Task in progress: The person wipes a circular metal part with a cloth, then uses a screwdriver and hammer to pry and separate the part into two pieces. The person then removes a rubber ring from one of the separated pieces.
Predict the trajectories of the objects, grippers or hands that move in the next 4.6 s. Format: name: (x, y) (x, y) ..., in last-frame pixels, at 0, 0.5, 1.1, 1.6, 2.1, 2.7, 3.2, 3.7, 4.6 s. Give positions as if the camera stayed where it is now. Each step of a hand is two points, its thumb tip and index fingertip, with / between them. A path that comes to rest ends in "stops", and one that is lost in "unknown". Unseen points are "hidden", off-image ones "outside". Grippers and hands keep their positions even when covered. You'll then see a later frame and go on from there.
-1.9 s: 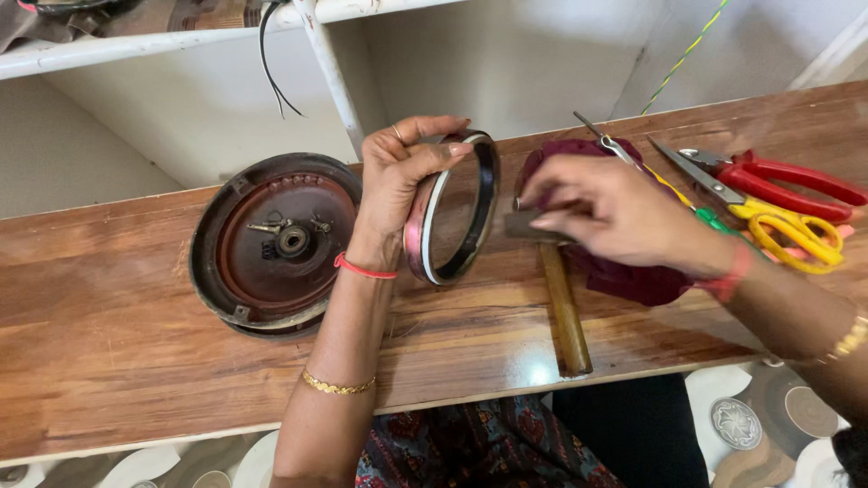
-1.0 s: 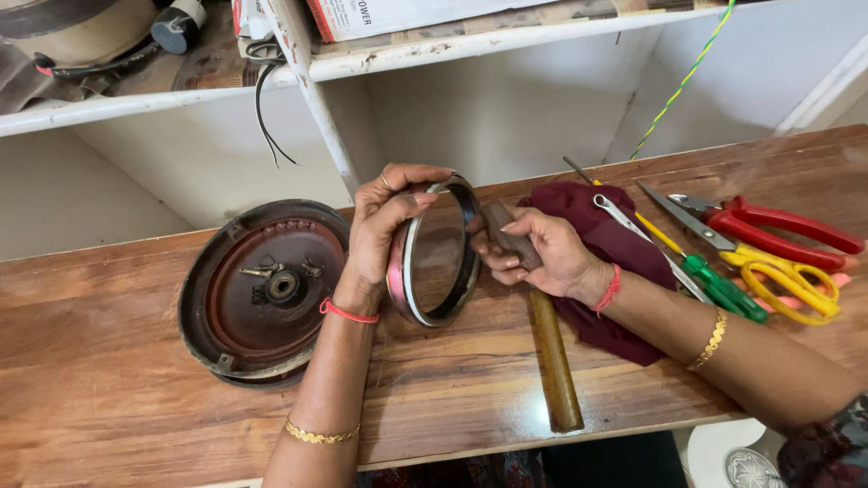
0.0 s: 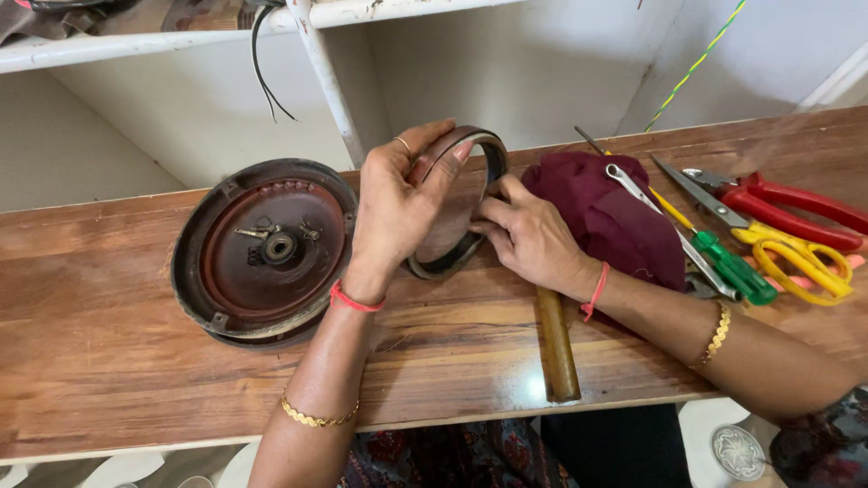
reddish metal ring with white rim: (454, 203) (456, 197) (461, 194) (462, 193) (464, 195) (464, 197) (469, 195) (468, 195) (476, 185)
small brown sandpaper piece: (488, 210) hidden hidden (455, 253) (466, 238) (452, 257) hidden hidden hidden
left hand: (464, 147)/(452, 121) (459, 147)/(447, 119) (464, 151)/(452, 116) (467, 154)/(455, 119) (470, 155)/(457, 120) (472, 153)/(457, 123) (481, 161)/(465, 125) (474, 152)/(461, 120) (470, 167)/(458, 121)
right hand: (483, 229)/(477, 218) (501, 257)/(491, 237) (503, 264)/(475, 237) (468, 267)/(439, 256) (489, 256)/(460, 242) (460, 261)/(441, 250) (473, 265)/(448, 251) (489, 258)/(469, 246) (498, 242)/(488, 230)

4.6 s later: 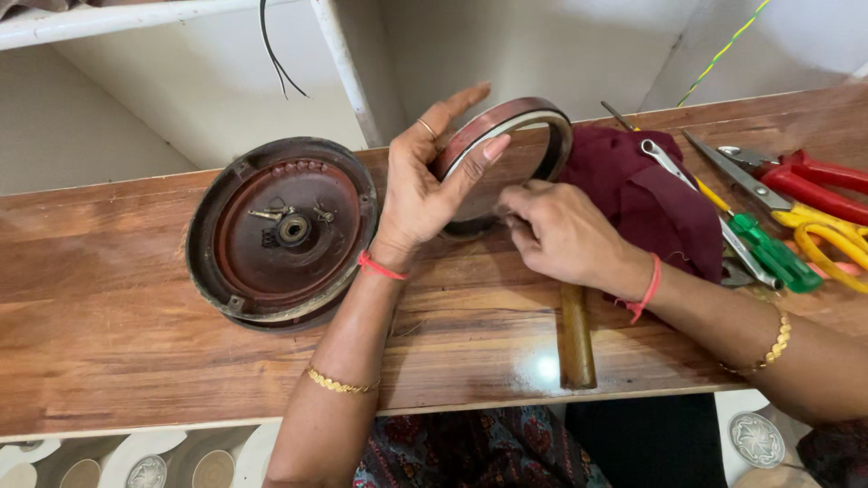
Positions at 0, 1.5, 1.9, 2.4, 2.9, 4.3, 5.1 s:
yellow-handled scissors: (792, 217) (769, 203) (833, 178) (644, 256) (640, 272) (634, 284) (655, 263)
left hand: (493, 147)/(481, 99) (427, 106)/(440, 153) (431, 111)/(447, 155) (422, 115)/(431, 158) (447, 122)/(460, 154) stops
right hand: (518, 226)/(508, 214) (747, 187)/(750, 167) (806, 168)/(806, 157) (580, 245)/(554, 208) (570, 262)/(552, 232) (569, 256)/(549, 223) (572, 257)/(555, 209)

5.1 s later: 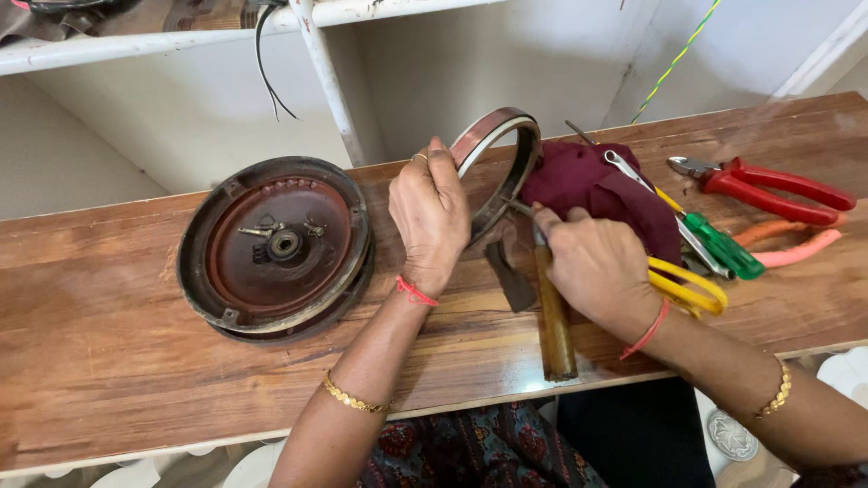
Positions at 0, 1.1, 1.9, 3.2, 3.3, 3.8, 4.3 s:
reddish metal ring with white rim: (490, 179) (488, 180) (489, 180) (486, 180) (494, 181) (482, 185) (467, 184)
yellow-handled scissors: (627, 263) (606, 281) (607, 274) (614, 273) (623, 271) (596, 282) (595, 236)
left hand: (433, 140)/(450, 173) (437, 142)/(451, 173) (436, 138)/(451, 168) (437, 140)/(452, 174) (437, 138)/(450, 168) (436, 136)/(443, 170) (481, 96)/(450, 107)
right hand: (552, 263)/(533, 220) (551, 266)/(529, 226) (543, 263)/(522, 234) (547, 262)/(533, 230) (555, 269)/(540, 223) (537, 268)/(521, 241) (538, 240)/(518, 210)

